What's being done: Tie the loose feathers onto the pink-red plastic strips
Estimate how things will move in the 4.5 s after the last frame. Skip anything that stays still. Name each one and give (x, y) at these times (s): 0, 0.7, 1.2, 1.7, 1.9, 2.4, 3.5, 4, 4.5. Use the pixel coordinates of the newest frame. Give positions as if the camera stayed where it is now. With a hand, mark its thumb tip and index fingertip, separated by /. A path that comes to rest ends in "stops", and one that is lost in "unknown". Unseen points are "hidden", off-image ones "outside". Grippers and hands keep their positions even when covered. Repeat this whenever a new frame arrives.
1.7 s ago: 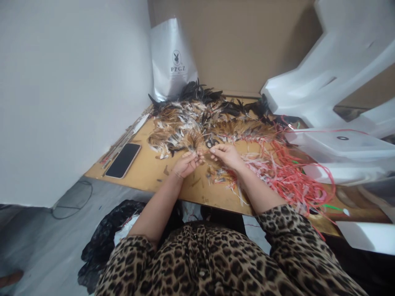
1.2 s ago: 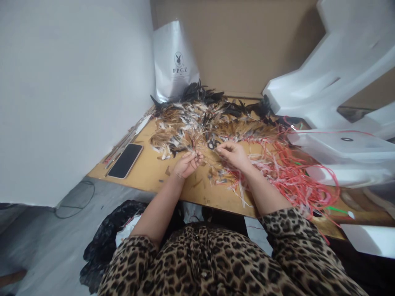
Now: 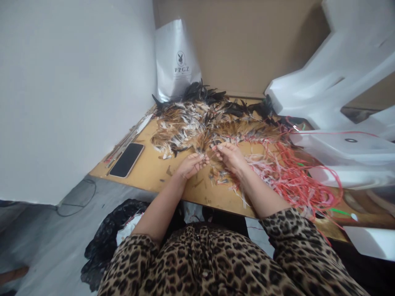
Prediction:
small brown feather bundle: (202, 146) (203, 147) (202, 146) (202, 145) (202, 145) (206, 149) (213, 158) (206, 144) (210, 152)
left hand: (204, 157)/(207, 158) (205, 157)/(208, 158) (206, 157)/(208, 158) (205, 156)/(207, 157) (204, 155)/(205, 157) (209, 159)/(208, 163) (222, 172)/(217, 175) (207, 150)/(207, 153) (212, 161)/(212, 163)
right hand: (219, 146)/(218, 150) (211, 154)/(210, 154) (208, 157)/(209, 152) (215, 149)/(216, 151) (217, 148)/(218, 150) (214, 151)/(214, 153) (213, 159)/(213, 160) (213, 151)/(214, 153) (211, 156)/(211, 157)

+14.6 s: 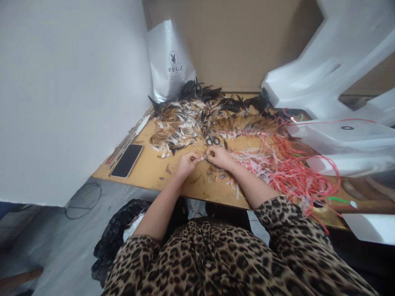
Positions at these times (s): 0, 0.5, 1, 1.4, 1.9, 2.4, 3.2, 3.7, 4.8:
small brown feather bundle: (202, 151) (202, 150) (205, 140) (208, 135) (210, 138) (211, 141) (211, 142) (211, 140) hidden
left hand: (200, 160)/(199, 160) (199, 161)/(198, 160) (199, 148)/(205, 155) (209, 144)/(208, 146) (211, 149)/(210, 147) (211, 151)/(209, 151) (211, 151)/(208, 151) (211, 150)/(208, 150) (211, 149)/(210, 150)
right hand: (210, 157)/(208, 157) (210, 156)/(209, 156) (212, 150)/(208, 149) (216, 141)/(217, 140) (212, 145)/(214, 148) (212, 149)/(211, 149) (211, 148)/(212, 148) (211, 146)/(213, 146) unknown

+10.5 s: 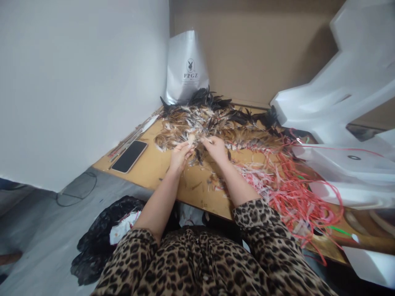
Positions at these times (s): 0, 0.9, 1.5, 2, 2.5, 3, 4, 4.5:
small tuft of pale tan feathers: (192, 139) (198, 144) (181, 140) (180, 142) (191, 148) (186, 143) (192, 148) (182, 144)
left hand: (191, 146)/(189, 143) (194, 149)/(196, 148) (184, 146)/(184, 146) (183, 148)/(183, 147) (191, 153)/(191, 153) (187, 150)/(185, 149) (192, 154)/(192, 154) (186, 150)/(187, 151)
right hand: (203, 141)/(204, 144) (198, 145)/(200, 147) (199, 146)/(199, 147) (196, 159)/(194, 159) (199, 153)/(198, 155) (198, 145)/(199, 146) (193, 150)/(197, 153) (198, 151)/(199, 154)

